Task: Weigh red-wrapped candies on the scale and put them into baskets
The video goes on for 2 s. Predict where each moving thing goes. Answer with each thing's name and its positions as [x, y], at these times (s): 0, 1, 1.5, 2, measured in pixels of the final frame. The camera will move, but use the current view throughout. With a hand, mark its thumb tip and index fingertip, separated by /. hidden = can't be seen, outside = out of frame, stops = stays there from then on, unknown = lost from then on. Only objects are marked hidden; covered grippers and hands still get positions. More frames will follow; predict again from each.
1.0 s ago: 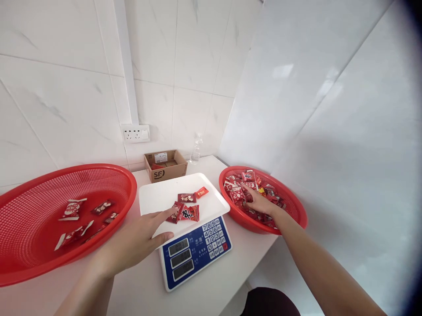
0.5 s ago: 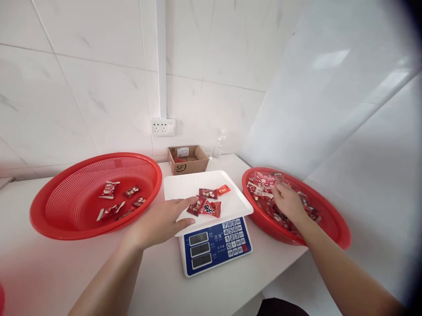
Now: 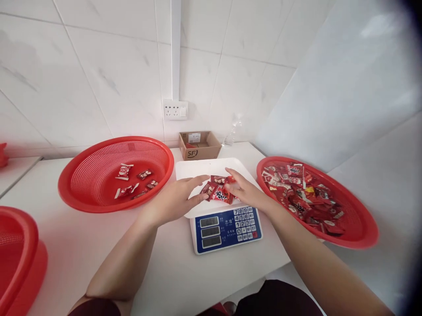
red polka-dot candy: [230, 183] [235, 192] stops

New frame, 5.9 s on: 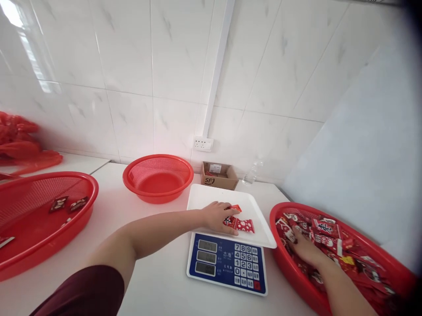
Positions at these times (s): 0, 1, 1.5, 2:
bunch of red-wrapped candies: [229, 220] [142, 184] stops
red polka-dot candy: [245, 226] [245, 226] [252, 227] [189, 175]
left hand: [240, 236]/[241, 212] [205, 190]/[202, 178] [259, 236]/[252, 224] [198, 180]/[194, 173]

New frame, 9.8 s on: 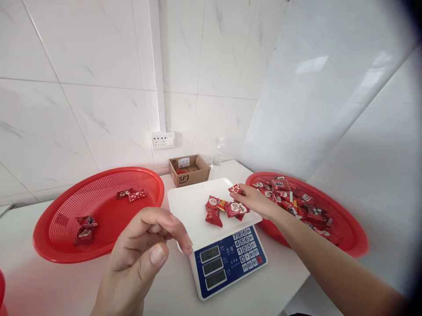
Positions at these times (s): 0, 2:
handful of red-wrapped candies: [234, 206] [224, 213]
left hand: [158, 245]/[172, 228] [161, 255]/[177, 232]
right hand: [230, 193]/[235, 197] [276, 203]/[276, 203]

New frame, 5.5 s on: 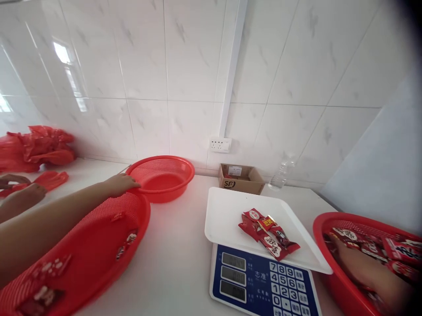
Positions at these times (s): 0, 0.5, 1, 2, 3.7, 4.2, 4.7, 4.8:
red plastic basket: [160, 177] [172, 185] [168, 182] stops
handful of red-wrapped candies: [267, 233] [267, 233] [270, 236] [180, 195] stops

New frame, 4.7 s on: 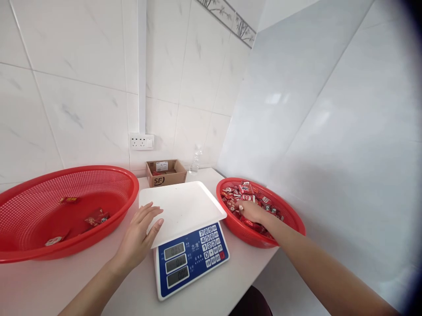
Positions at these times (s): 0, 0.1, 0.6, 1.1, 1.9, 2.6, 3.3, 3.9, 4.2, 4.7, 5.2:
red and white wrapped candies: hidden hidden [235, 204] [217, 186] [177, 204] [177, 204] [177, 204] [177, 204] [177, 204] [177, 204] [166, 207]
red candy with white label: hidden hidden hidden hidden hidden [243, 204] [243, 201] [216, 191] [181, 215] [182, 215] [175, 222]

